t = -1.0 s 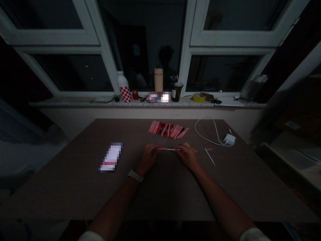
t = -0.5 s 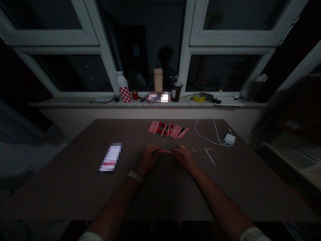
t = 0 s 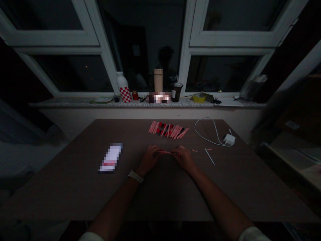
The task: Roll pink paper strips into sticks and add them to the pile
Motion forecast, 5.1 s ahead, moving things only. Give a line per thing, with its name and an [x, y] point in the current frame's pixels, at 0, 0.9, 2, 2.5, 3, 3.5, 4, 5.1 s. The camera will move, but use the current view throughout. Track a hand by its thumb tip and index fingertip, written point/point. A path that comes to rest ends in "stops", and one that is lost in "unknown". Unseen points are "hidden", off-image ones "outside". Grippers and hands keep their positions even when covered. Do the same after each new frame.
pink paper tube: [165, 152] [166, 153] [160, 150] [162, 151] [163, 151] [165, 153] [165, 152] [175, 149]
right hand: [172, 154]/[170, 153] [171, 154]/[171, 149] [175, 153]/[173, 145] [176, 152]/[173, 150] [172, 153]/[171, 152] [170, 155]/[168, 153] [172, 154]/[167, 151] [173, 149]/[176, 146]

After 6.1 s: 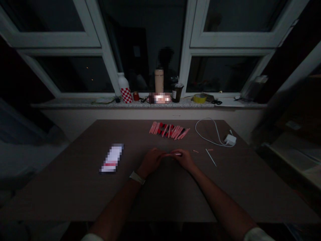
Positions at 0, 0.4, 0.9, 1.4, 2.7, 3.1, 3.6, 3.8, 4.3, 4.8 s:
thin white stick: [163, 150] [161, 149] [161, 150] [162, 151] [161, 149] [160, 148] stops
left hand: [164, 156]/[167, 154] [159, 151]/[160, 152] [162, 154]/[165, 148] [167, 157]/[167, 157] [168, 155]/[168, 154] [168, 155]/[167, 153] [167, 154]/[168, 154] [167, 155]/[167, 153] [167, 153]/[166, 150] [168, 154]/[167, 153]
right hand: [171, 154]/[171, 153] [174, 150]/[176, 150] [172, 155]/[173, 152] [171, 153]/[176, 148] [172, 151]/[172, 152] stops

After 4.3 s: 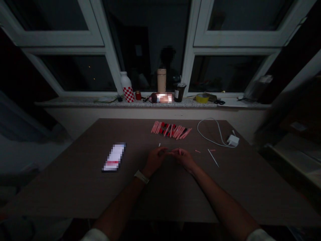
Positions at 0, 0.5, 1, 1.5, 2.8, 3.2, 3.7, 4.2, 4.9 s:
pink paper tube: [174, 153] [173, 152] [174, 149] [171, 149] [175, 151] [176, 153] [184, 150] [187, 148] [188, 147]
thin white stick: [160, 145] [160, 147] [158, 145] [156, 145] [162, 151] [169, 156] [171, 152] [173, 149] [174, 150]
left hand: [169, 153]/[168, 149] [170, 153]/[169, 152] [167, 150]/[167, 150] [166, 149]/[166, 149] [168, 152]/[163, 140] [172, 163]/[171, 149] [166, 155]/[166, 151] [162, 154]/[164, 153] [157, 150]/[158, 150]
right hand: [172, 153]/[172, 153] [173, 151]/[173, 152] [183, 143]/[178, 147] [177, 147]/[175, 150] [173, 151]/[174, 151] [170, 153]/[171, 155] [177, 147]/[177, 151] [181, 145]/[182, 151] [182, 145]/[185, 152]

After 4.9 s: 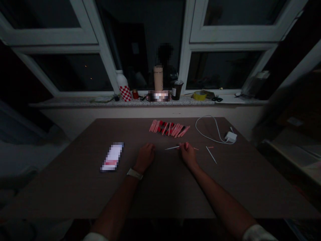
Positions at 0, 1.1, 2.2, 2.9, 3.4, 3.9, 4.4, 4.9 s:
left hand: [155, 149]/[156, 149] [160, 149]/[160, 150] [159, 147]/[160, 148] [159, 145]/[157, 143] [162, 148]/[159, 143] [163, 151]/[162, 145] stops
right hand: [180, 144]/[183, 150] [179, 143]/[181, 149] [179, 143]/[180, 147] [177, 146]/[176, 147] [177, 146]/[177, 146] [176, 146]/[176, 148] stops

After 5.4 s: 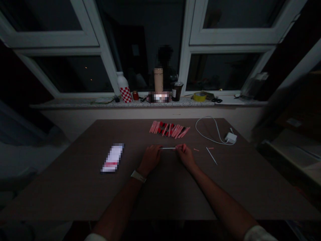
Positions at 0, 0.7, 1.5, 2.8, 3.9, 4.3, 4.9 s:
pink paper tube: [184, 147] [177, 152] hidden [167, 154] [162, 149] [164, 150] [162, 148]
left hand: [162, 150]/[163, 147] [165, 154]/[166, 154] [163, 152]/[165, 152] [166, 155]/[166, 151] [157, 145]/[162, 146] [160, 146]/[164, 147] [157, 144]/[158, 146]
right hand: [177, 147]/[178, 150] [170, 153]/[172, 153] [172, 152]/[170, 153] [169, 157]/[169, 156] [169, 154]/[167, 156] [169, 153]/[168, 154] [169, 153]/[168, 152]

